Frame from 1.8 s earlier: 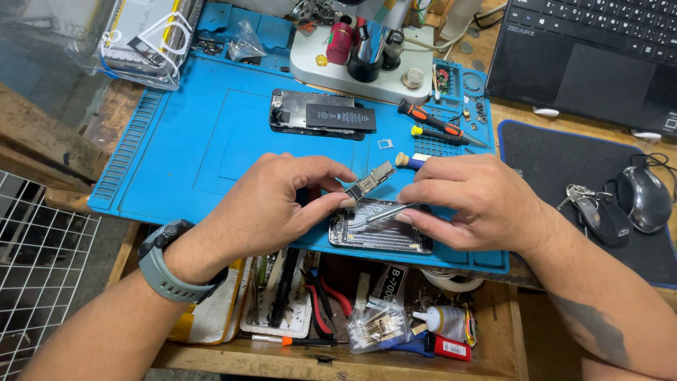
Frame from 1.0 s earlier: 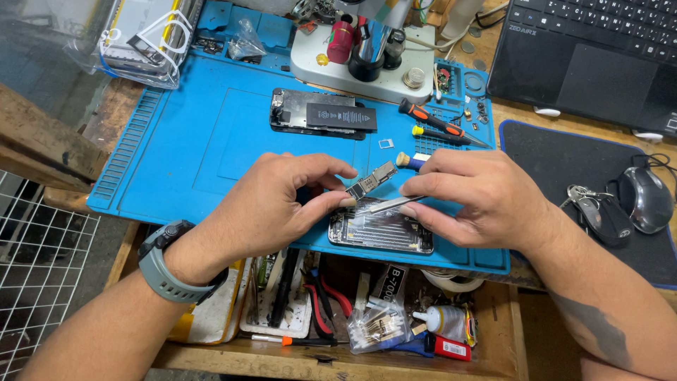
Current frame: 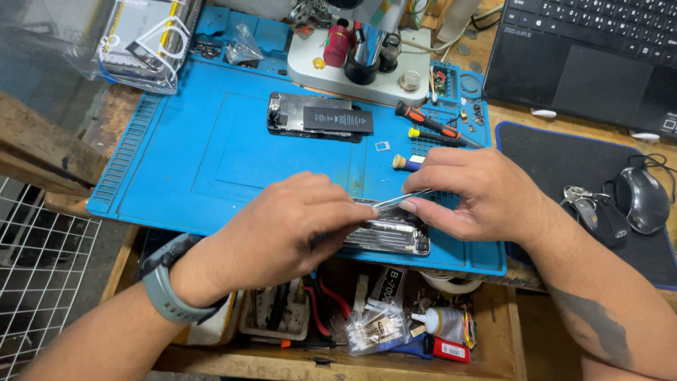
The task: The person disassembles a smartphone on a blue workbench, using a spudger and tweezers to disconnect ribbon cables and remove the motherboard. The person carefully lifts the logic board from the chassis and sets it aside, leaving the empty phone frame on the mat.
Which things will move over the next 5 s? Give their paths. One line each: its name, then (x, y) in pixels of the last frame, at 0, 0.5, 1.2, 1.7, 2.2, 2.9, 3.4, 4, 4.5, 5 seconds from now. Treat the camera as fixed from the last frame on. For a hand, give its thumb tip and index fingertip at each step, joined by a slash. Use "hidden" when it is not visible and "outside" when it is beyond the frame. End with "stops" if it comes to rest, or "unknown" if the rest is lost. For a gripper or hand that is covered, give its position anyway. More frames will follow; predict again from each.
phone logic board: (362, 228) (360, 276) (357, 277) (355, 281) (357, 281) (358, 281) (356, 282) (389, 148) (388, 134) (378, 128)
metal tweezers: (398, 199) (386, 209) (395, 210) (326, 246) (320, 248) (312, 241) (355, 192) (439, 179) (456, 188) (456, 188)
left hand: (344, 240)/(374, 215) (319, 272)/(338, 252) (320, 269)/(337, 257) (318, 274)/(335, 259) (314, 278)/(334, 259) (318, 279)/(337, 262) (316, 274)/(333, 259) (360, 154)/(370, 140) (362, 133)/(368, 126) (353, 126)/(360, 123)
right hand: (412, 209)/(412, 192) (403, 215)/(401, 198) (400, 227)/(393, 198) (355, 242)/(340, 233) (351, 244)/(339, 235) (345, 243)/(339, 228) (377, 222)/(387, 193) (448, 190)/(457, 174) (447, 165)/(455, 147) (400, 144)/(406, 124)

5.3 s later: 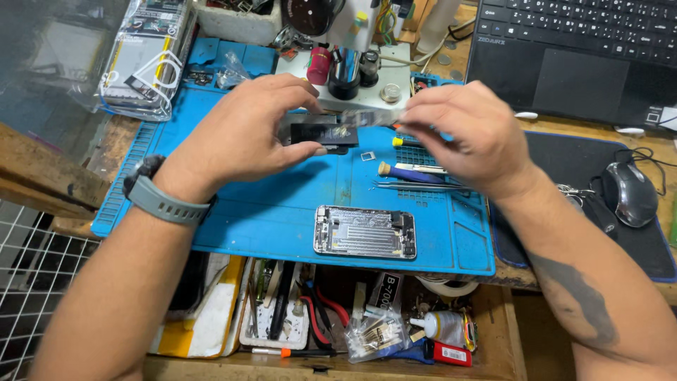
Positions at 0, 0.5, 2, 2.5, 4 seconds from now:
phone logic board: (370, 117) (387, 104) (336, 134) stops
opened phone with black battery: (317, 132) (321, 132) (257, 126) (243, 132) (243, 132)
left hand: (323, 151)/(319, 113) (314, 155)/(303, 115) (261, 154)/(230, 127) (332, 236)/(322, 191) (339, 258)/(331, 208)
right hand: (404, 131)/(408, 119) (417, 121)/(427, 109) outside (462, 110)/(459, 101) (431, 132)/(435, 114)

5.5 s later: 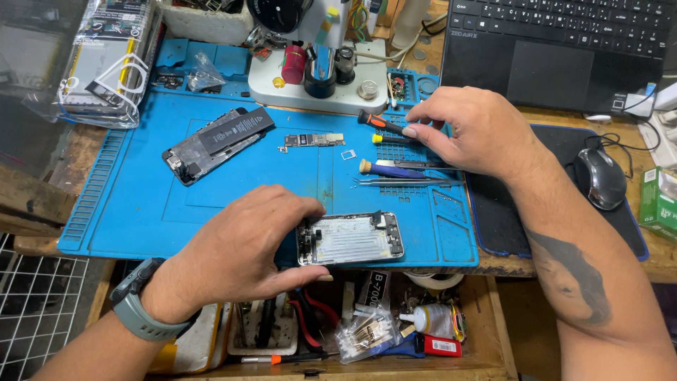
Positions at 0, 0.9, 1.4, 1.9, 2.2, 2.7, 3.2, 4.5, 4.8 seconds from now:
empty silver phone frame: (350, 238) (351, 227) (357, 227) (343, 217) (342, 220) (342, 220) (347, 218) (342, 225) (344, 220)
left hand: (323, 276)/(319, 213) (323, 255)/(315, 234) (318, 262)/(303, 252) (324, 252)/(293, 200) (321, 253)/(293, 190) (323, 250)/(293, 186) (325, 249)/(311, 209) (321, 255)/(319, 209) (322, 250)/(317, 211)
right hand: (409, 134)/(414, 123) (375, 219)/(362, 207) (388, 233)/(396, 215) (430, 153)/(421, 160) (397, 207)/(381, 171) (442, 197)/(439, 136) (475, 165)/(490, 116) (483, 149)/(496, 116) (464, 141)/(477, 111)

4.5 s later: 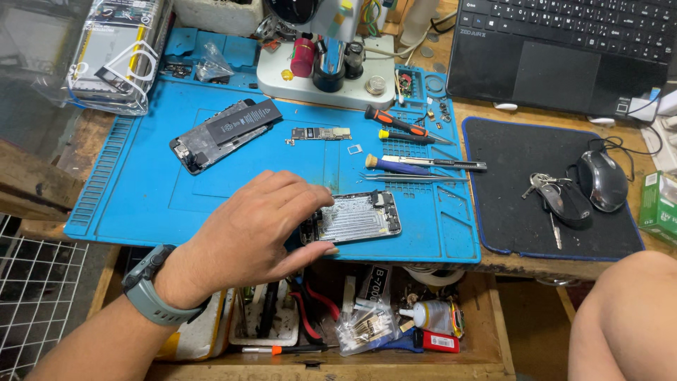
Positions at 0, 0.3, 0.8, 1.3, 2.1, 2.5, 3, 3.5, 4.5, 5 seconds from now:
empty silver phone frame: (350, 218) (353, 213) (352, 212) (349, 217) (331, 219) stops
black screwdriver with yellow cap: (407, 137) (407, 137) (392, 139) (421, 108) (398, 168) (396, 170) (390, 171) (390, 168) (386, 175) (384, 168)
left hand: (328, 248)/(328, 202) (330, 243)/(326, 203) (327, 243)/(323, 209) (325, 247)/(321, 207) (313, 247)/(313, 193) stops
right hand: (493, 147)/(507, 114) (474, 138)/(489, 109) (393, 152)/(395, 136) (422, 110)/(422, 97) (399, 179)/(407, 136) (395, 182)/(404, 145) (384, 188)/(396, 167) (388, 191)/(388, 147) (386, 186)/(386, 158) (398, 170)/(390, 137)

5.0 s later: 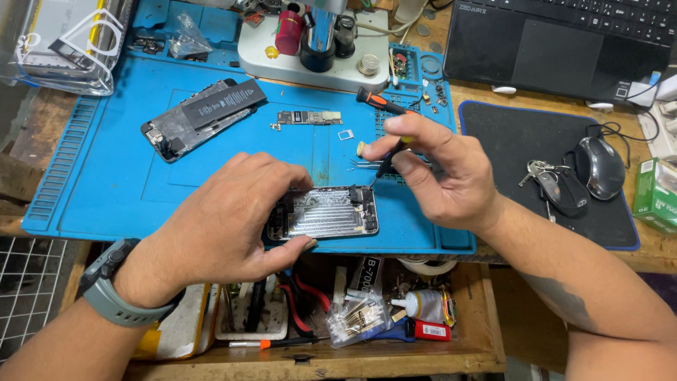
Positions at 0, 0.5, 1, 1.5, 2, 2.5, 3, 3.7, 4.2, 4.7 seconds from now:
black screwdriver with yellow cap: (388, 161) (389, 163) (389, 159) (388, 159) (388, 161) (392, 159) (401, 150) (422, 138) (412, 169) (394, 181)
right hand: (399, 162)/(392, 126) (388, 174)/(387, 126) (386, 172)/(387, 120) (387, 172)/(386, 118) (386, 174)/(386, 127) (389, 172)/(389, 117) (399, 171)/(418, 95) (407, 153)/(409, 111) (406, 181)/(418, 130) (390, 190)/(397, 157)

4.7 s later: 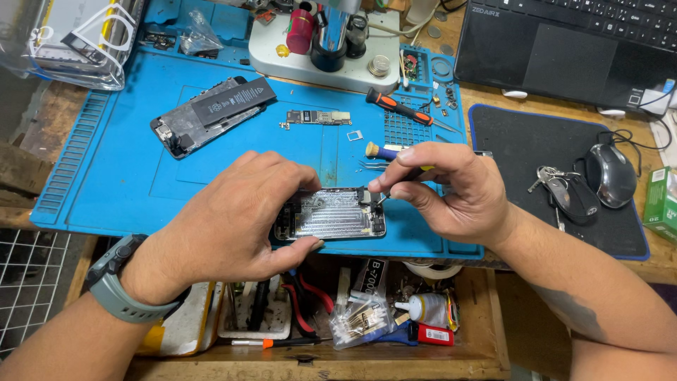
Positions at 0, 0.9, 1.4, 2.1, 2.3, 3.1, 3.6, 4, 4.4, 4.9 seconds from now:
black screwdriver with yellow cap: (403, 182) (386, 189) (397, 190) (400, 188) (400, 182) (400, 187) (398, 185) (403, 184) (401, 188) (404, 175)
right hand: (398, 191)/(407, 158) (392, 195)/(382, 170) (402, 212)/(396, 176) (397, 197)/(397, 163) (407, 194)/(406, 156) (404, 205)/(403, 174) (399, 190)/(398, 151) (404, 198)/(402, 158) (395, 202)/(397, 164) (407, 188)/(408, 135)

